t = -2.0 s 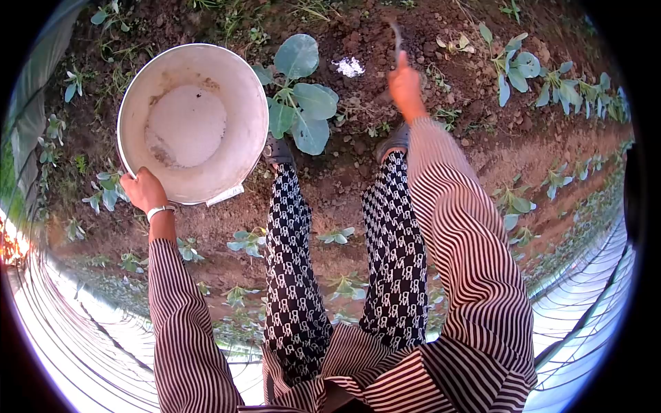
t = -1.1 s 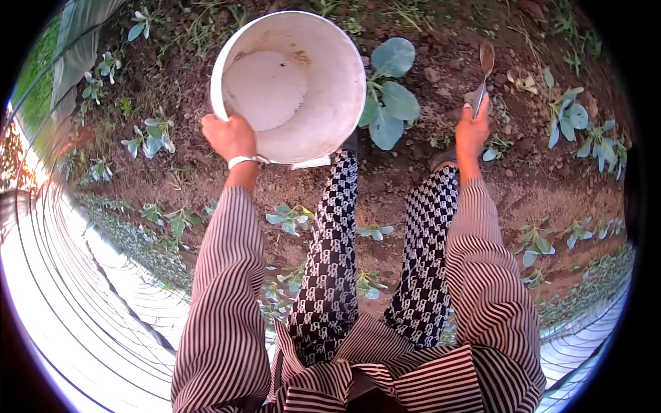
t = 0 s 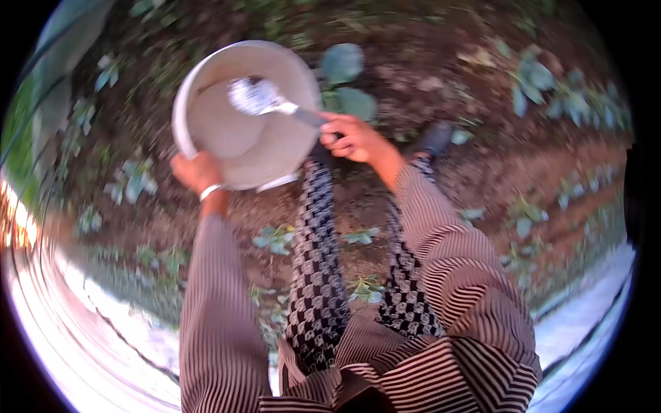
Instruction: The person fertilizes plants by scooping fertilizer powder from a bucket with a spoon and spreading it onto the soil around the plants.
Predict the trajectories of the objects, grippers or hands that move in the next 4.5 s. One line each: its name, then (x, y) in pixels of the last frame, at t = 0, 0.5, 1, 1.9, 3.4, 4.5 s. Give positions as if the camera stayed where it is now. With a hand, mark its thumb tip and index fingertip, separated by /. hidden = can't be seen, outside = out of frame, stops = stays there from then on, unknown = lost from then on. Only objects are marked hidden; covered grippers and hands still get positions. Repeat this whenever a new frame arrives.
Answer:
white plastic bucket: (246, 116) (234, 115) (230, 117) (238, 113) outside outside
metal spoon with gray handle: (288, 107) (472, 86) (487, 65) (517, 72) outside outside
left hand: (195, 152)/(189, 155) (179, 150)/(167, 154) (176, 150)/(168, 153) (188, 149)/(181, 150) outside outside
right hand: (329, 129)/(312, 116) (476, 116)/(474, 104) (479, 80)/(486, 71) (516, 90)/(517, 84) outside outside

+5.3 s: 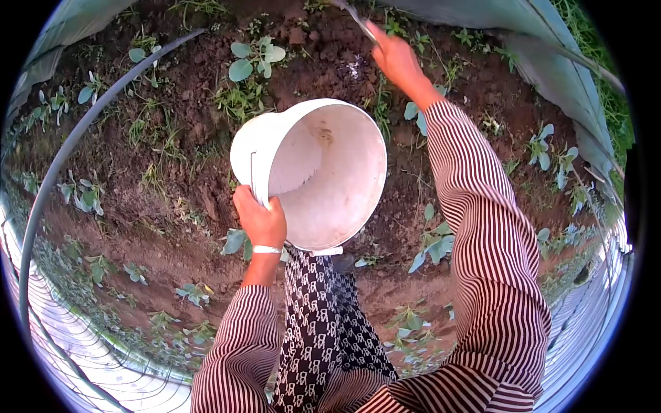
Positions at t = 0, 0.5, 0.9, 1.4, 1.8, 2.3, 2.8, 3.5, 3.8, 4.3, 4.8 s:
white plastic bucket: (310, 172) (308, 173) (323, 173) (333, 174) (322, 177) (325, 178) (331, 177) (336, 178) (341, 178) (344, 177) (336, 175)
metal spoon with gray handle: (353, 13) (343, 38) (399, 35) (397, 76) (401, 137) (386, 116) (423, 135) (316, 155) (351, 186) (470, 181) (490, 138)
left hand: (269, 199)/(252, 190) (270, 197)/(252, 189) (278, 196)/(262, 188) (286, 197)/(270, 191) (266, 204)/(257, 198) (269, 206)/(260, 198) (281, 200)/(267, 194) (289, 198)/(275, 193) (292, 197)/(277, 194) (295, 196)/(283, 191) (286, 199)/(275, 192)
right hand: (377, 48)/(369, 23) (372, 63)/(354, 42) (400, 73)/(406, 49) (394, 99)/(402, 81) (402, 144)/(404, 145) (387, 119)/(386, 120) (419, 163)/(429, 144) (324, 166)/(322, 163) (371, 204)/(360, 192) (476, 205)/(470, 192) (478, 153)/(488, 147)

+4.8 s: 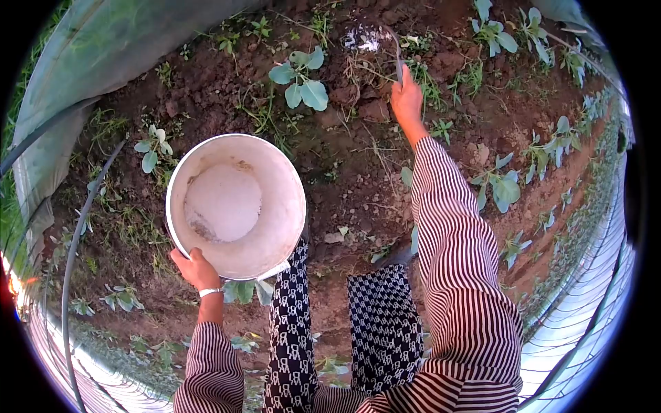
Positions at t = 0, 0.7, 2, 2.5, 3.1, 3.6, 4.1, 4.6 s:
white plastic bucket: (236, 206) (237, 205) (236, 205) (237, 204) (236, 205) (236, 204) (261, 218) (373, 236)
metal spoon with gray handle: (399, 58) (336, 1) (404, 24) (399, 89) (383, 75) (406, 104) (383, 232) (450, 283)
left hand: (193, 250)/(186, 248) (193, 249)/(186, 247) (193, 248)/(186, 245) (193, 247)/(185, 245) (192, 248)/(186, 244) (191, 245)/(184, 243) (219, 265)/(203, 258) (320, 273)/(303, 261)
right hand: (396, 83)/(406, 68) (348, 33)/(348, 12) (401, 45)/(410, 27) (394, 92)/(392, 98) (373, 103)/(385, 94) (395, 135)/(404, 130) (379, 263)/(384, 259) (449, 310)/(442, 308)

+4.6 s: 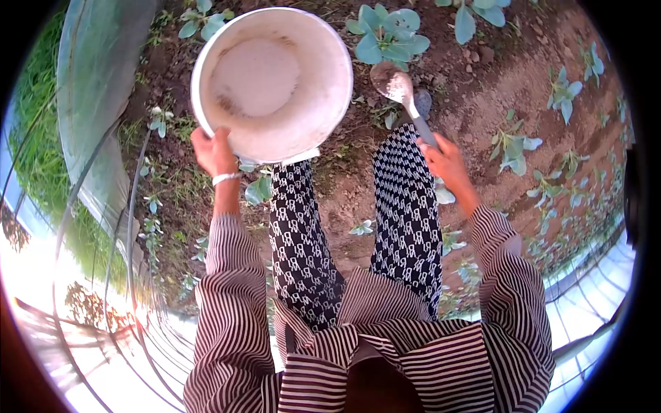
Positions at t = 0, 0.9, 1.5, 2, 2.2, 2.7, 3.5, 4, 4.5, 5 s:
white plastic bucket: (272, 86) (311, 71) (316, 67) (307, 70) (308, 68) (309, 68) (318, 63) (403, 9) hidden hidden
metal spoon with gray handle: (412, 109) (329, 69) (444, 20) (437, 28) (447, 58) (432, 44) (524, 135) (554, 197) hidden hidden
left hand: (222, 129)/(212, 127) (270, 99)/(256, 95) (260, 97)/(252, 95) (251, 100)/(243, 96) (252, 97)/(244, 94) (252, 99)/(243, 95) (260, 100)/(246, 101) (278, 106)/(240, 97) unknown
right hand: (423, 145)/(419, 145) (349, 81)/(347, 75) (452, 45)/(454, 30) (442, 47)/(444, 32) (443, 69)/(450, 62) (426, 45)/(437, 43) (522, 147)/(527, 135) (553, 205)/(548, 205) unknown

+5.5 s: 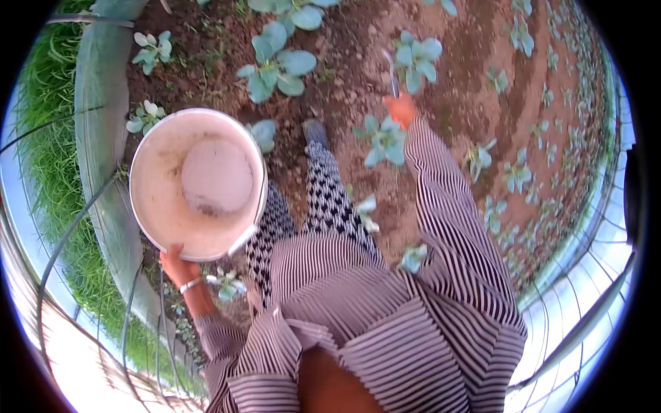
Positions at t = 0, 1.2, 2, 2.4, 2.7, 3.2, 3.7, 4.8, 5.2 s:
white plastic bucket: (199, 184) (178, 191) (160, 217) (157, 229) (163, 230) (185, 233) (184, 236) (190, 234) (207, 246)
metal spoon with gray handle: (393, 74) (283, 134) (259, 129) (235, 181) (233, 152) (193, 210) (205, 206) (157, 159) (175, 162)
left hand: (179, 248)/(172, 240) (171, 267)/(160, 246) (158, 280)/(150, 265) (159, 287)/(153, 272) (164, 281)/(158, 273) (182, 273)/(177, 273) (184, 276)/(178, 276) (198, 265)/(200, 270) (211, 279)/(214, 278)
right hand: (388, 110)/(392, 118) (273, 154)/(278, 155) (239, 159)/(243, 162) (230, 194)/(234, 193) (250, 174)/(247, 174) (206, 215)/(217, 212) (212, 211)/(217, 209) (162, 159)/(164, 160) (186, 164)/(177, 158)

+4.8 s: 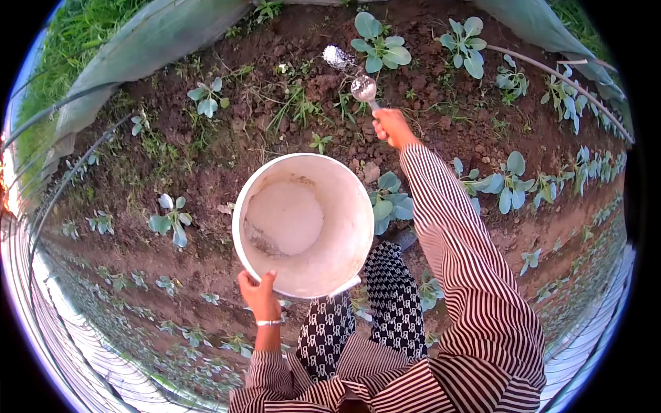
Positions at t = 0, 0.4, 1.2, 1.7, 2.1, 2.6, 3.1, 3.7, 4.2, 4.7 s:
white plastic bucket: (303, 225) (278, 241) (291, 240) (292, 243) (292, 239) (296, 244) (300, 243) (335, 247) (359, 245) (361, 233)
metal spoon with gray handle: (372, 103) (345, 114) (332, 70) (343, 62) (353, 64) (309, 103) (345, 83) (341, 227) (364, 233) (456, 232)
left hand: (270, 272)/(256, 270) (254, 291)/(245, 282) (270, 290)/(264, 286) (271, 293)/(265, 289) (270, 288)/(260, 282) (279, 300)/(271, 292) (277, 297)/(260, 286) (308, 292)/(285, 285) (324, 283)/(305, 279) (324, 273)/(310, 267)
right hand: (375, 113)/(373, 116) (352, 136)/(354, 118) (335, 88)/(340, 78) (344, 70)/(348, 62) (350, 70)/(349, 71) (325, 113)/(323, 102) (350, 94)/(352, 86) (351, 238)/(349, 230) (385, 246)/(375, 237) (465, 257)/(459, 242)

